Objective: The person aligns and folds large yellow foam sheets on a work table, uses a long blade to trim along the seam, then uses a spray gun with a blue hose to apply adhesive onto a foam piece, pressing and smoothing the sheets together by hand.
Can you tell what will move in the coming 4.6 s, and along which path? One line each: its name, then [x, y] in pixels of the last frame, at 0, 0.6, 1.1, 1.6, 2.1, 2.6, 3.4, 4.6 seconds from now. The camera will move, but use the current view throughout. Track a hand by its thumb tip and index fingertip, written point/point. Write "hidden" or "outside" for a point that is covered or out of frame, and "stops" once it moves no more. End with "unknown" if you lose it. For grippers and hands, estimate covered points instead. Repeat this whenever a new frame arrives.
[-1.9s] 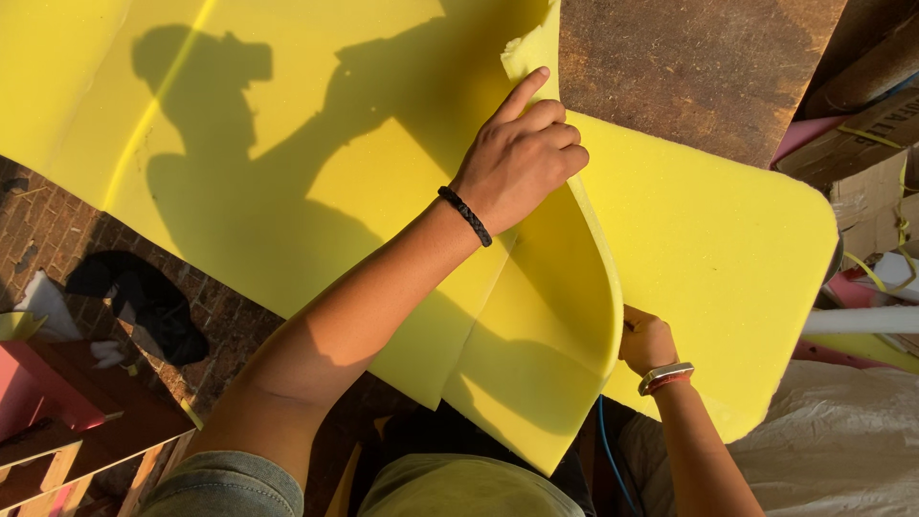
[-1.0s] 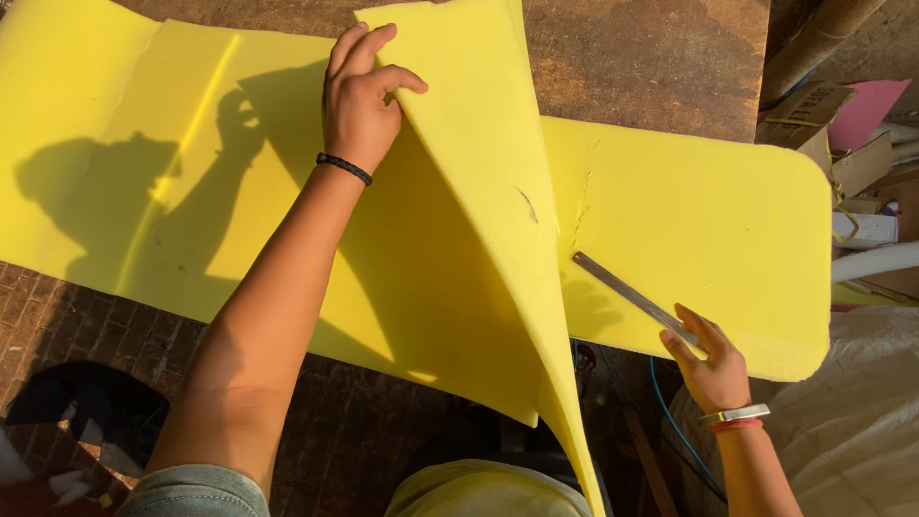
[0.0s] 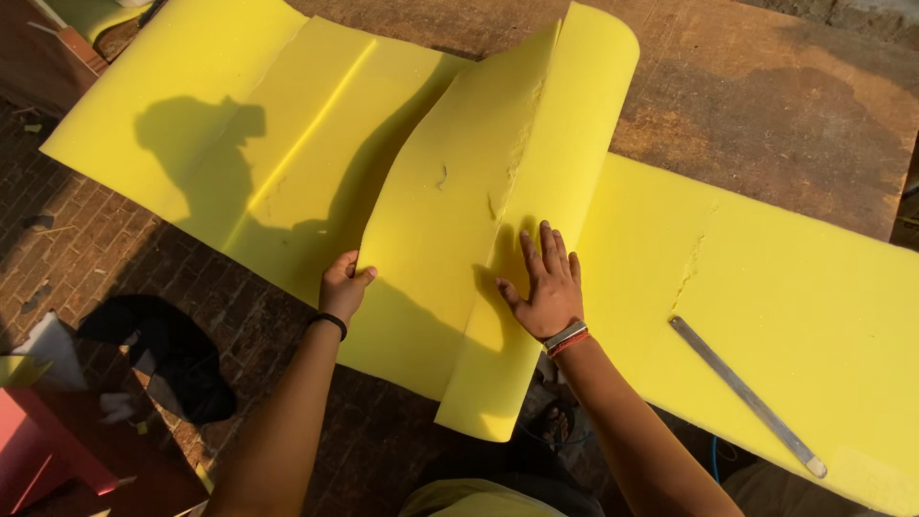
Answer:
large seamed yellow foam sheet: [366, 208] [407, 195] [406, 214] [403, 214] [406, 207] [395, 200] [398, 198] [392, 191]
long flat metal blade: [748, 396] [748, 396] [748, 396] [748, 396] [748, 396] [769, 424] [538, 296] [305, 170]
left hand: [377, 267]/[371, 251] [503, 286]/[514, 253] [505, 304]/[522, 279] [494, 307]/[521, 273] [495, 304]/[512, 257] [481, 311]/[479, 268] [449, 263]/[428, 243] [233, 189]/[233, 181]
right hand: [502, 284]/[530, 235] [513, 303]/[539, 271] [516, 310]/[542, 281] [509, 311]/[541, 279] [507, 305]/[532, 273] [746, 415]/[777, 388] [554, 295]/[565, 285] [329, 184]/[335, 171]

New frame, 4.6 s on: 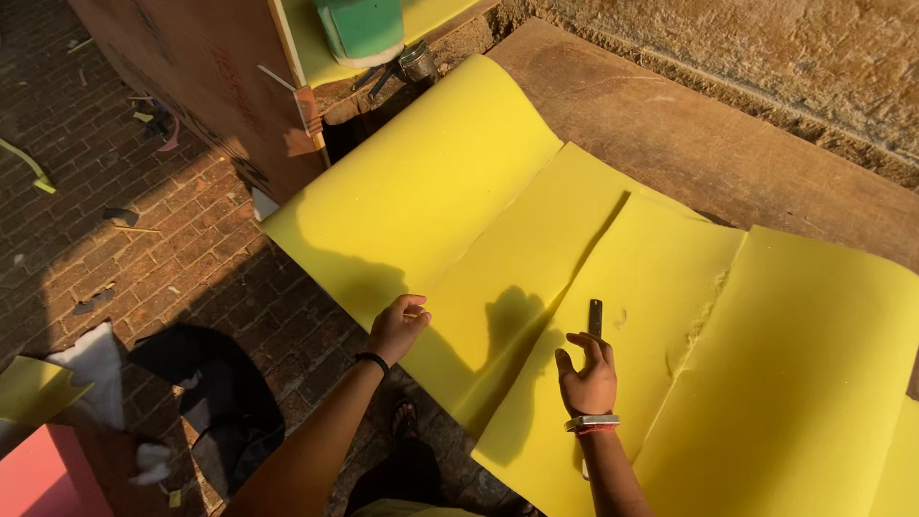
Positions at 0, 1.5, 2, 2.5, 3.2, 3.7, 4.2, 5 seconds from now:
large seamed yellow foam sheet: [610, 330] [610, 330] [610, 330] [610, 330] [610, 330] [610, 330] [550, 371] [676, 435]
long flat metal blade: [592, 366] hidden hidden [406, 381] [586, 431] [517, 215] [505, 200] hidden
metal spray gun with blue hose: [424, 66] [416, 47] [262, 48] [311, 284] outside outside outside outside
left hand: [431, 314]/[425, 299] [439, 56]/[403, 14] [301, 71]/outside [349, 290]/[338, 148] [585, 417]/[610, 416] [511, 282]/[517, 254] [605, 398]/[598, 362] outside
right hand: [561, 352]/[571, 337] [398, 207]/[438, 193] [399, 198]/[437, 185] [279, 353]/[354, 335] outside outside outside outside

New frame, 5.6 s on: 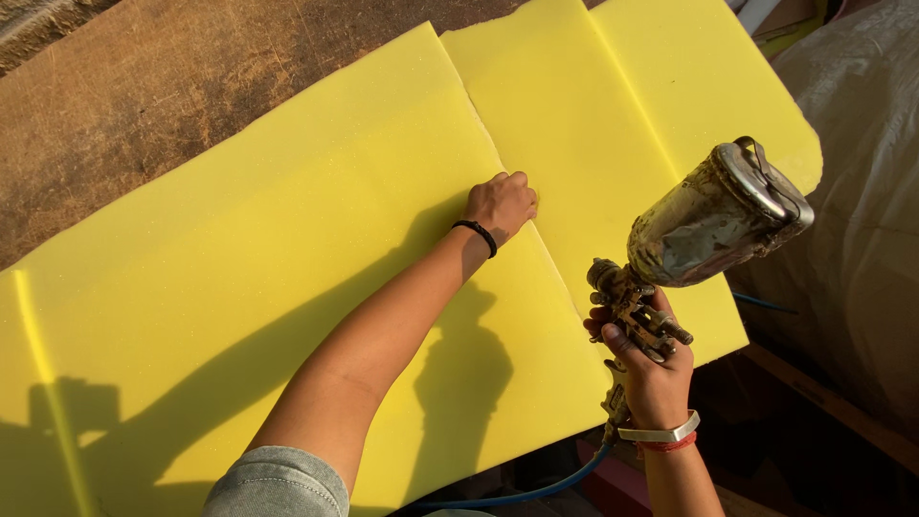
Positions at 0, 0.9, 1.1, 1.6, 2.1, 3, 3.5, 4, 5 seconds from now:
metal spray gun with blue hose: [658, 266] [625, 241] [624, 243] [635, 245] [627, 204] [626, 212] [620, 230] [638, 237] [600, 191]
left hand: [530, 210]/[528, 210] [520, 215]/[513, 217] [522, 217]/[518, 218] [519, 197]/[514, 197] [523, 211]/[518, 210] [522, 218]/[519, 217] [506, 239]/[524, 217] [518, 255]/[523, 219] [501, 251]/[505, 224]
right hand: [609, 326]/[627, 281] [587, 305]/[601, 261] [586, 306]/[602, 261] [592, 310]/[608, 264] [593, 261]/[607, 224] [594, 265]/[608, 228] [592, 283]/[607, 246] [606, 290]/[622, 252] [583, 250]/[589, 211]

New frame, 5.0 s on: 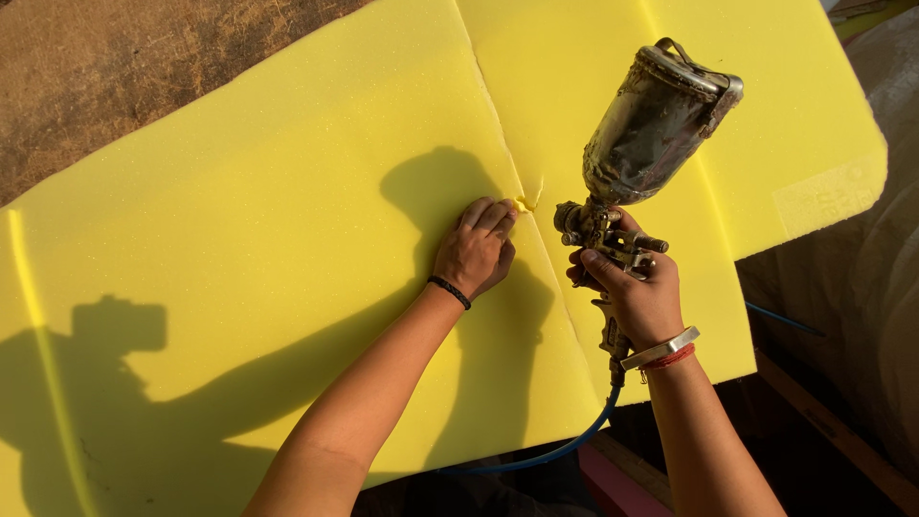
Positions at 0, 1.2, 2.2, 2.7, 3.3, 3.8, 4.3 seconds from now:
metal spray gun with blue hose: [620, 187] [616, 198] [637, 214] [643, 210] [669, 253] [519, 228] outside
left hand: [503, 240]/[511, 211] [508, 224]/[503, 198] [551, 225]/[534, 174] [547, 222]/[511, 148] [560, 244]/[513, 178] [426, 321]/[412, 283] outside/[140, 477]
right hand: [590, 254]/[605, 209] [595, 259]/[607, 214] [606, 278]/[624, 236] [607, 274]/[625, 233] [623, 306]/[635, 260] [511, 288]/[523, 231] [116, 468]/[105, 402]

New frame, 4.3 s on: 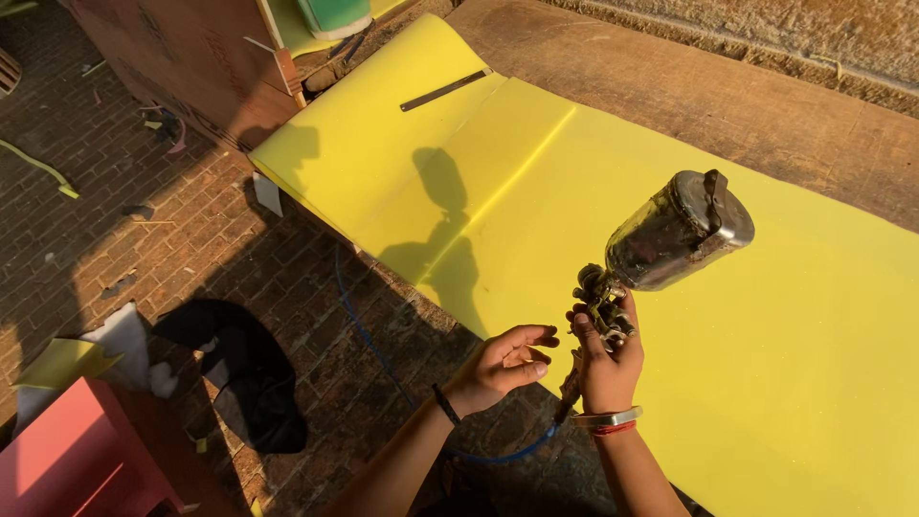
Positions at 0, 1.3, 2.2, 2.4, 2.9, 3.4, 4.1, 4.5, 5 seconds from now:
large seamed yellow foam sheet: [610, 273] [610, 273] [610, 273] [610, 273] [610, 273] [624, 330] [624, 199] [781, 290] [680, 340]
long flat metal blade: [445, 89] [445, 89] [445, 89] [445, 89] [458, 133] [450, 309] [470, 127] [548, 315] [591, 331]
metal spray gun with blue hose: [632, 266] [356, 43] [399, 62] [390, 48] [390, 48] [390, 48] [390, 48] [390, 48] hidden
left hand: [543, 367]/[555, 331] [347, 87]/[342, 99] [399, 105]/[394, 90] [403, 134]/[411, 125] [436, 170]/[449, 169] [410, 340]/[439, 298] [428, 183]/[419, 160] [489, 327]/[500, 298] [526, 344]/[529, 341]
right hand: [582, 319]/[616, 285] [362, 124]/[367, 120] [389, 204]/[403, 210] [396, 242]/[411, 249] [484, 338]/[497, 344] [589, 447]/[599, 494] outside outside outside

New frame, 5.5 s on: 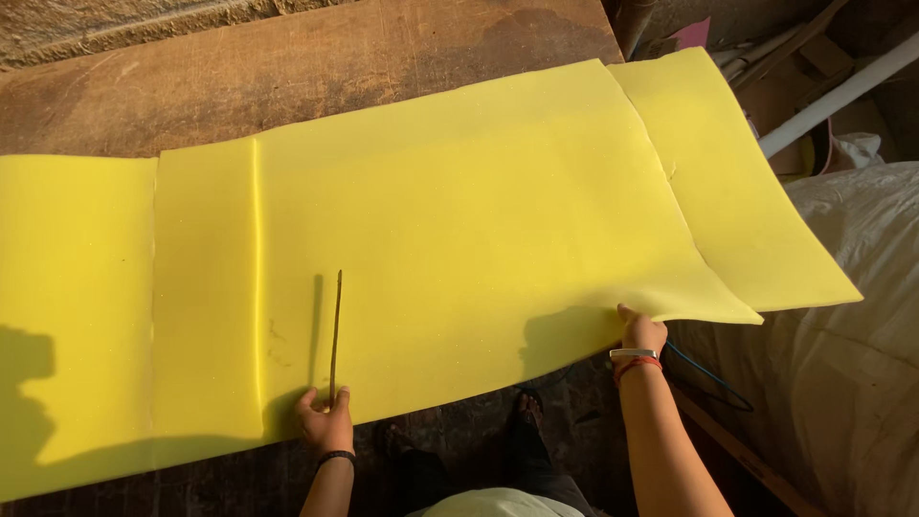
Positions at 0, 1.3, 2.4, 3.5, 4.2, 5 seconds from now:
large seamed yellow foam sheet: [388, 258] [424, 261] [448, 253] [483, 230] [508, 226] [484, 239]
long flat metal blade: [336, 342] [293, 363] [357, 401] [618, 195] [599, 152] [607, 189]
left hand: [348, 383]/[318, 389] [348, 390]/[336, 397] [385, 410]/[384, 398] [603, 251]/[605, 263] [586, 217]/[581, 216] [584, 238]/[582, 241]
right hand: [625, 301]/[628, 305] [717, 289]/[732, 281] [712, 319]/[730, 338] [699, 181]/[683, 194] [837, 116]/[837, 122] [682, 195]/[701, 196]

